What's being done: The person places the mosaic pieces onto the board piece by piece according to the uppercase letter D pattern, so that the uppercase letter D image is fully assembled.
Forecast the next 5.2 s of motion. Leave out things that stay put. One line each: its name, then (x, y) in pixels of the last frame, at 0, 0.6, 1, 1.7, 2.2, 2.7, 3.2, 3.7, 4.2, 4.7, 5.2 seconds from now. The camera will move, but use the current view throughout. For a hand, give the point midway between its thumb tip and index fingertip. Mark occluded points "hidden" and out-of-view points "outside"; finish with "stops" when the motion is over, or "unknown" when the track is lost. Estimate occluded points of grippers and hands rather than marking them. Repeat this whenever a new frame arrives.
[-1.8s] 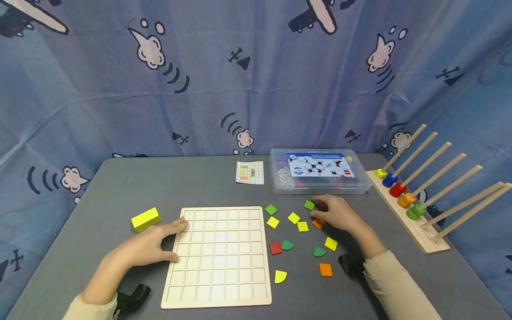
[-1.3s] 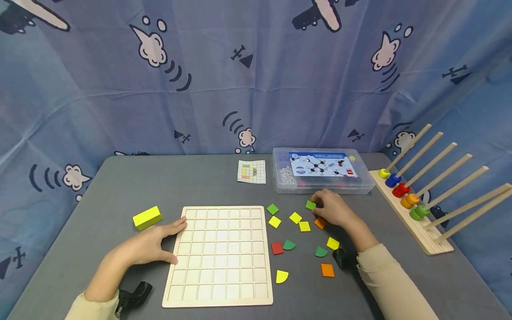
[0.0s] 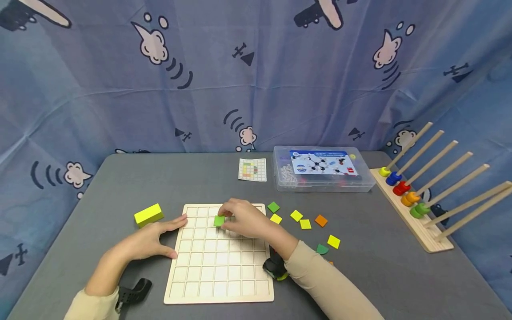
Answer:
light green square tile: (219, 220) (201, 220) stops
light green square tile: (274, 207) (274, 207) (274, 207) (274, 207) (274, 207) (273, 208) (273, 206) (260, 208) (220, 217) (212, 220) (211, 221)
right hand: (229, 221) (211, 221) (211, 222) (251, 208) (282, 203) (282, 206) (282, 206) (268, 210) (230, 218) (223, 221) (222, 223)

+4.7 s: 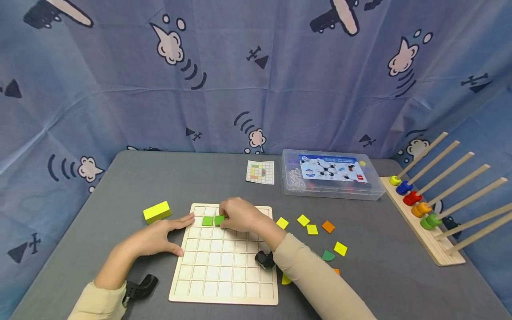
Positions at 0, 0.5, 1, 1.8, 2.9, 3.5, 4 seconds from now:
yellow square tile: (282, 223) (282, 223) (282, 223) (282, 222) (280, 219) (265, 219) (244, 218)
right hand: (230, 222) (229, 224) (234, 220) (290, 220) (290, 221) (274, 221) (253, 219)

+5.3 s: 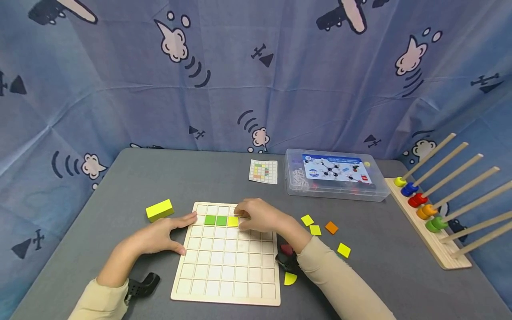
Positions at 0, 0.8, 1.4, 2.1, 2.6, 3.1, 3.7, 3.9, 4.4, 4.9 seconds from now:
dark green quarter-circle tile: hidden hidden (298, 246) (295, 239) (291, 238) (261, 238) (242, 232) stops
right hand: (246, 221) (295, 239) (304, 248) (302, 239) (299, 236) (269, 235) (250, 229) (250, 229) (249, 230) (255, 228)

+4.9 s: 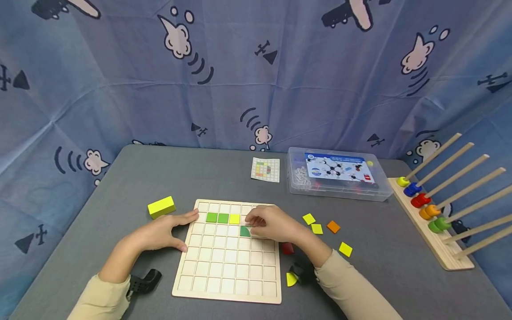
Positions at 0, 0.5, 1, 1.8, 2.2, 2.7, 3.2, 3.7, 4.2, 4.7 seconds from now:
red square tile: (287, 248) (287, 248) (287, 248) (286, 246) (283, 245) (261, 248) (245, 241) stops
right hand: (257, 227) (281, 233) (295, 246) (295, 247) (292, 246) (270, 249) (254, 242) (255, 243) (285, 242) (328, 249)

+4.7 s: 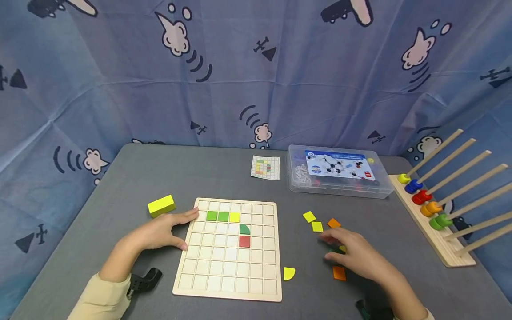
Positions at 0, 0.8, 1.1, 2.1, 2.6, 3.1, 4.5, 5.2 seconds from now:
dark green quarter-circle tile: hidden (332, 254) (329, 251) (300, 249) (267, 253) (247, 254) stops
right hand: (328, 247) (335, 255) (333, 253) (307, 246) (276, 252) (256, 253) (261, 248) (294, 269)

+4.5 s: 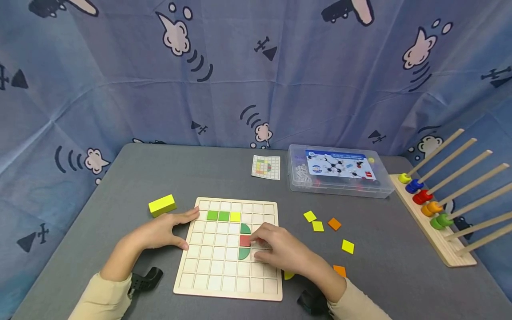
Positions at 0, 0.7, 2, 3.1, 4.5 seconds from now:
yellow quarter-circle tile: (288, 276) (288, 276) (278, 259) (229, 267) (229, 266)
right hand: (261, 248) (295, 269) (285, 262) (237, 266) (266, 260)

